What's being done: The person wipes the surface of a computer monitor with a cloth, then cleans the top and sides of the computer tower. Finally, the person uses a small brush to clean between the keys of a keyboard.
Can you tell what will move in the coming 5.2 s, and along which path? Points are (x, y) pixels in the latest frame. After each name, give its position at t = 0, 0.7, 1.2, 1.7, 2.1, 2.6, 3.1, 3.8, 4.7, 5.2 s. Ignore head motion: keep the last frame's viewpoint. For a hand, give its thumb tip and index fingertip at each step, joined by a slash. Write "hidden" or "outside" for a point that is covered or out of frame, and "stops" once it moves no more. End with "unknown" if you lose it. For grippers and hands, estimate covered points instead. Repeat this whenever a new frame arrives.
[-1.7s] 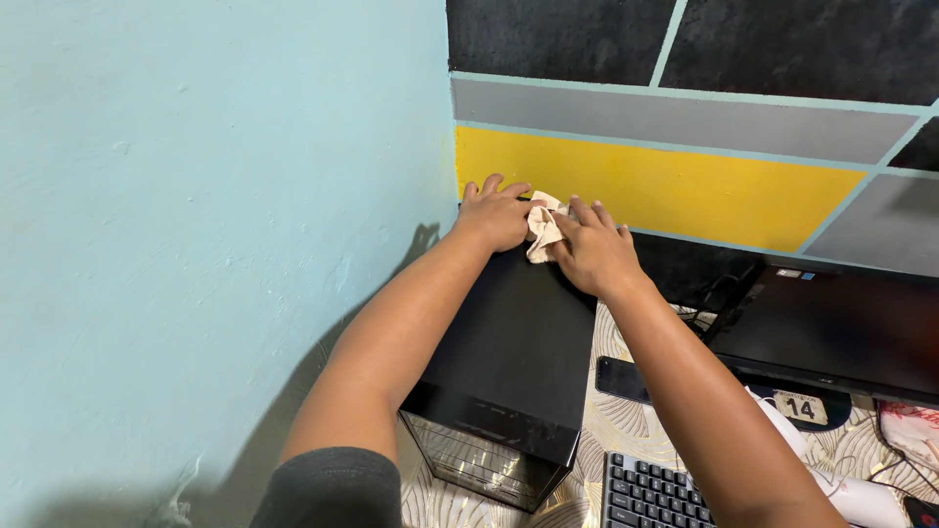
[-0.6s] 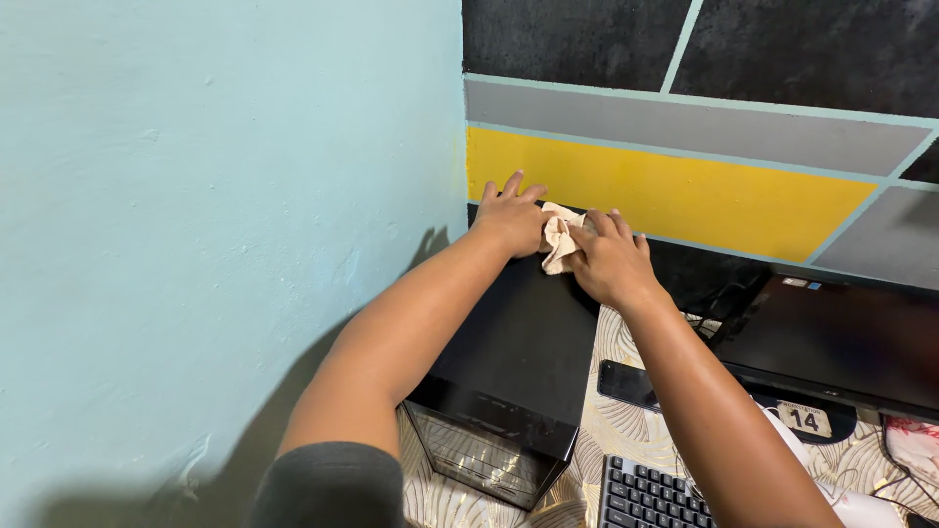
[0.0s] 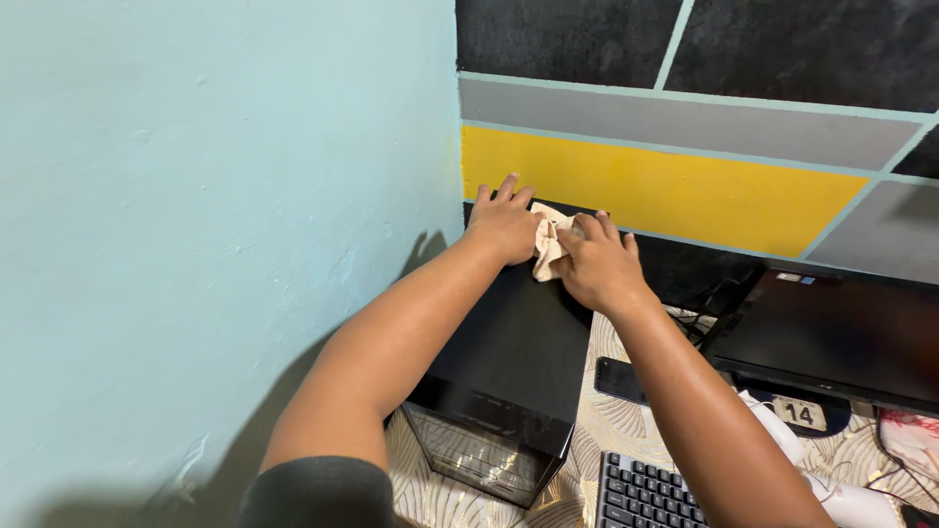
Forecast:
beige cleaning cloth: (549, 241) (550, 224) (558, 237) (567, 239) (542, 248) (529, 249) (563, 243) (537, 246) (547, 267) (541, 275)
left hand: (522, 238)/(539, 219) (535, 220)/(544, 201) (536, 240)/(549, 214) (544, 243)/(551, 220) (490, 244)/(489, 224) (512, 275)/(495, 264) (504, 273)/(517, 249) (515, 261)/(495, 206) (530, 259)/(523, 242) (517, 246)/(500, 210)
right hand: (558, 264)/(561, 232) (558, 249)/(561, 216) (569, 259)/(568, 227) (584, 260)/(576, 232) (571, 209)/(576, 188) (540, 280)/(558, 266) (641, 221)/(636, 225) (561, 221)/(564, 172) (586, 242)/(580, 211) (558, 263)/(578, 254)

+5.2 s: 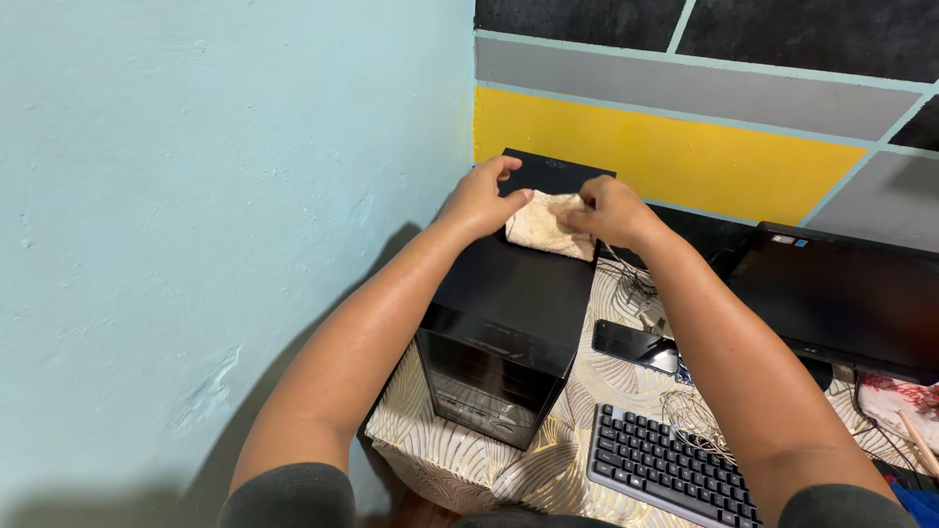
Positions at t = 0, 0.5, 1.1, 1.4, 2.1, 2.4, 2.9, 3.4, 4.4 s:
beige cleaning cloth: (550, 224) (519, 221) (517, 198) (570, 160) (572, 189) (596, 191) (612, 194) (601, 208) (590, 233)
left hand: (529, 193)/(514, 161) (512, 164)/(508, 150) (511, 164)/(512, 160) (519, 164)/(519, 161) (539, 203)/(529, 193) (558, 251)/(543, 215) (580, 245)/(569, 208) (583, 240)/(573, 204) (583, 233)/(578, 201)
right hand: (566, 213)/(586, 208) (534, 256)/(520, 221) (509, 227)/(505, 197) (557, 180)/(575, 151) (560, 224)/(565, 190) (582, 224)/(593, 194) (610, 212)/(587, 204) (606, 218)/(578, 217) (605, 251)/(570, 237)

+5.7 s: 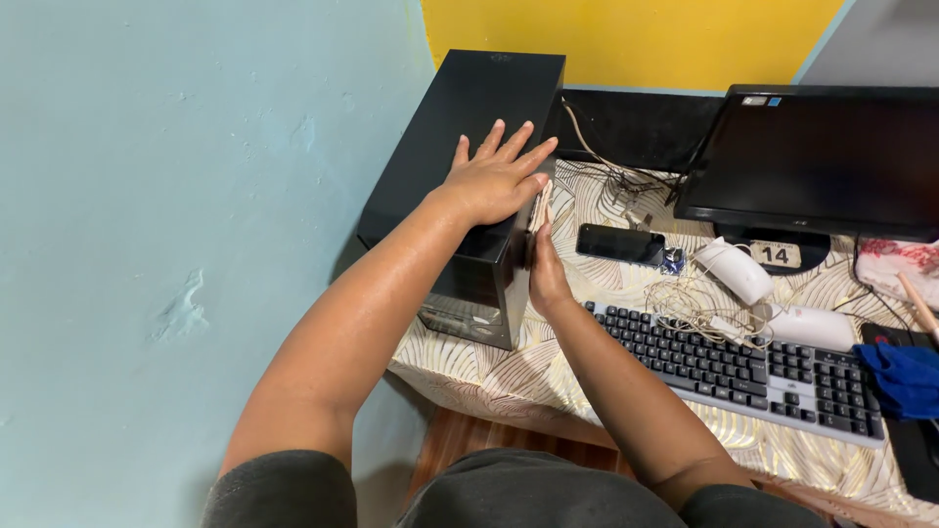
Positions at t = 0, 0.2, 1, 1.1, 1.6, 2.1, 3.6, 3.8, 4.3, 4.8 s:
beige cleaning cloth: (540, 207) (540, 210) (531, 268) (532, 292) (533, 240) (540, 199) (537, 232) (546, 184) (545, 196) (553, 155)
left hand: (546, 178)/(553, 142) (551, 195)/(555, 155) (562, 214)/(546, 160) (561, 215)/(545, 162) (553, 190)/(542, 146) (540, 158)/(541, 123) (541, 122)/(542, 85) stops
right hand: (552, 219)/(536, 201) (552, 225)/(541, 195) (538, 293)/(522, 275) (539, 309)/(528, 304) (545, 263)/(529, 245) (551, 222)/(537, 200) (550, 215)/(526, 220) (557, 178)/(532, 177) (553, 181)/(530, 181) (559, 162)/(537, 162)

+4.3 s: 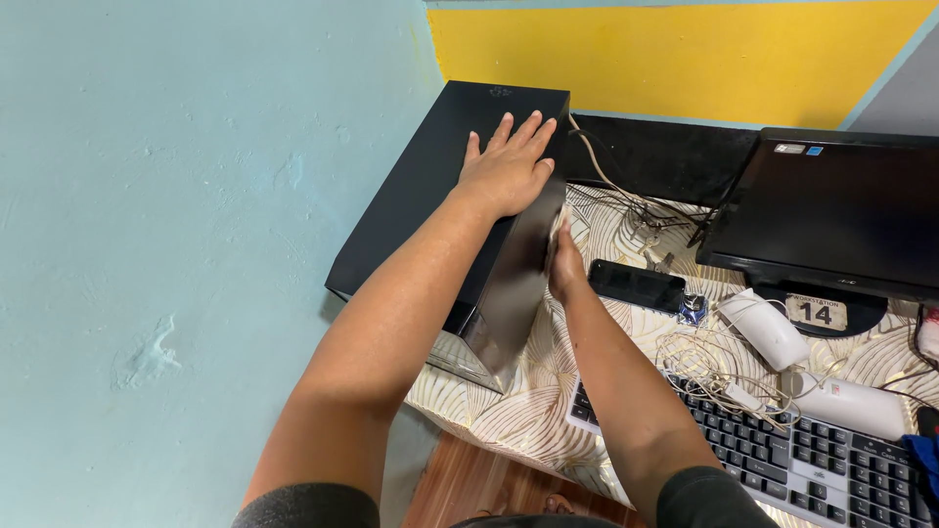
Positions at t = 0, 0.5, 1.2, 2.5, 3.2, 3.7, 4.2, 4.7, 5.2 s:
beige cleaning cloth: (558, 235) (568, 191) (567, 131) (463, 266) (417, 286) (376, 278) (424, 324) (468, 349) (509, 383)
left hand: (545, 164)/(550, 122) (547, 165)/(551, 121) (550, 157)/(550, 116) (483, 170)/(490, 147) (374, 224)/(403, 194) (353, 236)/(380, 213) (356, 259)/(384, 234) (359, 275)/(386, 249) (359, 300)/(382, 264)
right hand: (566, 221)/(543, 217) (574, 200)/(552, 196) (571, 154)/(567, 130) (475, 316)/(456, 298) (451, 332)/(406, 305) (401, 346)/(354, 313) (463, 381)/(424, 347) (514, 400)/(477, 362) (532, 454)/(512, 396)

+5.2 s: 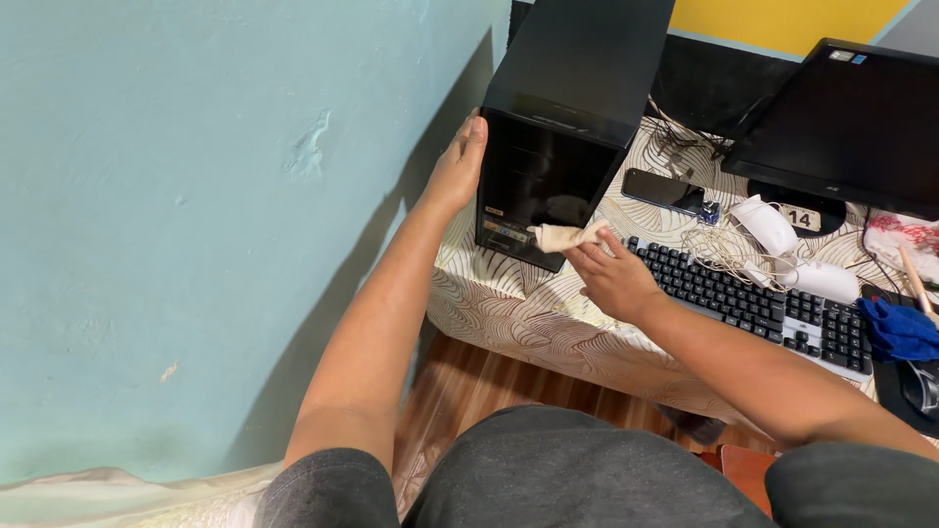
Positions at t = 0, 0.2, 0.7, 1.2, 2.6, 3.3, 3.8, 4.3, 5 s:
beige cleaning cloth: (568, 236) (593, 186) (576, 133) (562, 119) (563, 101) (502, 125) (555, 183) (589, 193) (683, 237)
left hand: (478, 121)/(476, 108) (485, 116)/(478, 99) (513, 117)/(505, 86) (526, 132)/(521, 97) (554, 120)/(525, 79) (461, 126)/(443, 101) (484, 163)/(456, 133) (549, 197)/(517, 154) (657, 248)/(646, 207)
right hand: (583, 294)/(569, 248) (589, 251)/(583, 194) (608, 160)/(586, 131) (570, 150)/(556, 116) (558, 139)/(544, 121) (518, 178)/(492, 140) (583, 217)/(555, 190) (607, 230)/(595, 224) (701, 253)/(682, 241)

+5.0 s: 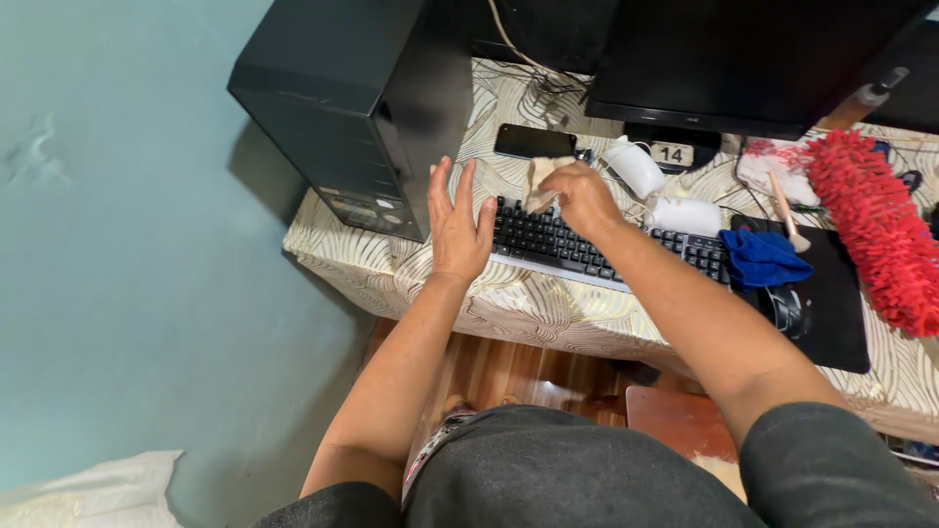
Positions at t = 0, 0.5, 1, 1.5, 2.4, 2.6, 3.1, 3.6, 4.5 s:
beige cleaning cloth: (544, 183) (601, 230) (652, 181) (652, 189) (623, 78) (638, 92) (684, 107) (660, 150) (667, 145)
small white speaker: (634, 167) (634, 167) (634, 167) (634, 167) (634, 167) (634, 167) (646, 160) (607, 157) (603, 172)
left hand: (491, 199)/(471, 160) (567, 222)/(561, 193) (607, 209)/(594, 177) (621, 207)/(605, 176) (615, 161)/(599, 132) (619, 160)/(603, 134) (658, 173)/(645, 141) (630, 175)/(611, 167) (680, 223)/(697, 184)
right hand: (565, 197)/(543, 188) (624, 244)/(602, 236) (670, 194)/(654, 184) (672, 195)/(654, 184) (629, 112)/(613, 88) (647, 124)/(630, 103) (695, 131)/(682, 115) (684, 164)/(667, 154) (676, 166)/(668, 143)

